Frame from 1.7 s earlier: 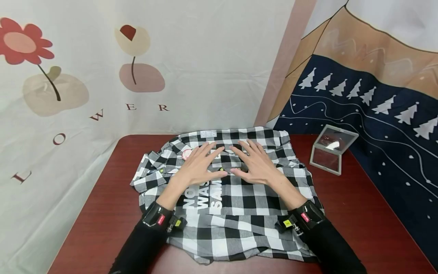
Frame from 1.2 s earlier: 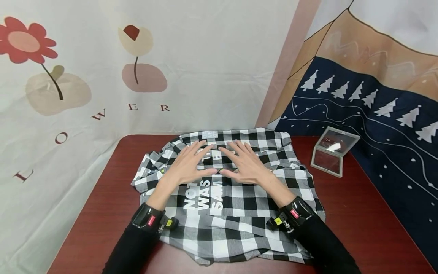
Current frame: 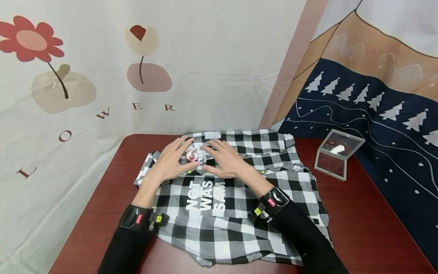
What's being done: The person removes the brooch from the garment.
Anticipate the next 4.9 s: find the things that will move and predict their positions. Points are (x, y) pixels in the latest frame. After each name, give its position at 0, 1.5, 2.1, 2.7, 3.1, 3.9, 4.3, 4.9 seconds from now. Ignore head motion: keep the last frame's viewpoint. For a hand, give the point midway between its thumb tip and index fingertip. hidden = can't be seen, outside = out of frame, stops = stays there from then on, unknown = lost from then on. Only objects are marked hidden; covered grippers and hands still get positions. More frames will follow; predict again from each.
round pink and white brooch: (193, 156) (192, 156) (192, 156) (192, 152) (191, 149) stops
right hand: (202, 157) (191, 157) (190, 157) (190, 153) (190, 150) (192, 149) stops

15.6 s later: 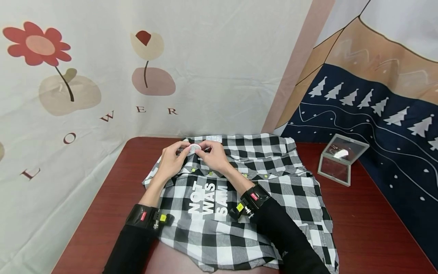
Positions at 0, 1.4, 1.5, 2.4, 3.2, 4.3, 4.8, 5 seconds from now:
left hand: (191, 146) (191, 147) (190, 147) (191, 148) (192, 149) (192, 155) stops

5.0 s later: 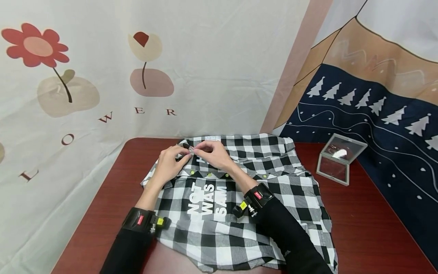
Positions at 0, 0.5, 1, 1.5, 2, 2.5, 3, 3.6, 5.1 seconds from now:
round pink and white brooch: (194, 148) (194, 148) (196, 147) (199, 147) (205, 146) (210, 146) (215, 147) (218, 149) (241, 144)
left hand: (191, 155) (190, 155) (189, 155) (187, 154) (185, 155) (185, 158) (197, 156) (198, 157) (227, 140)
right hand: (194, 151) (193, 151) (194, 151) (197, 150) (201, 149) (208, 150) (214, 150) (218, 151) (245, 144)

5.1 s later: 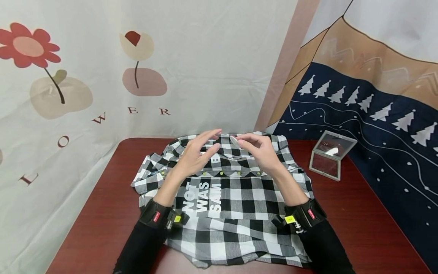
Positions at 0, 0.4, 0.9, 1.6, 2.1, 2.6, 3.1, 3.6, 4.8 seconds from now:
round pink and white brooch: (235, 142) (236, 144) (237, 151) (234, 149) (230, 143) stops
left hand: (221, 138) (226, 140) (233, 148) (230, 147) (225, 142) (226, 143) (228, 145) stops

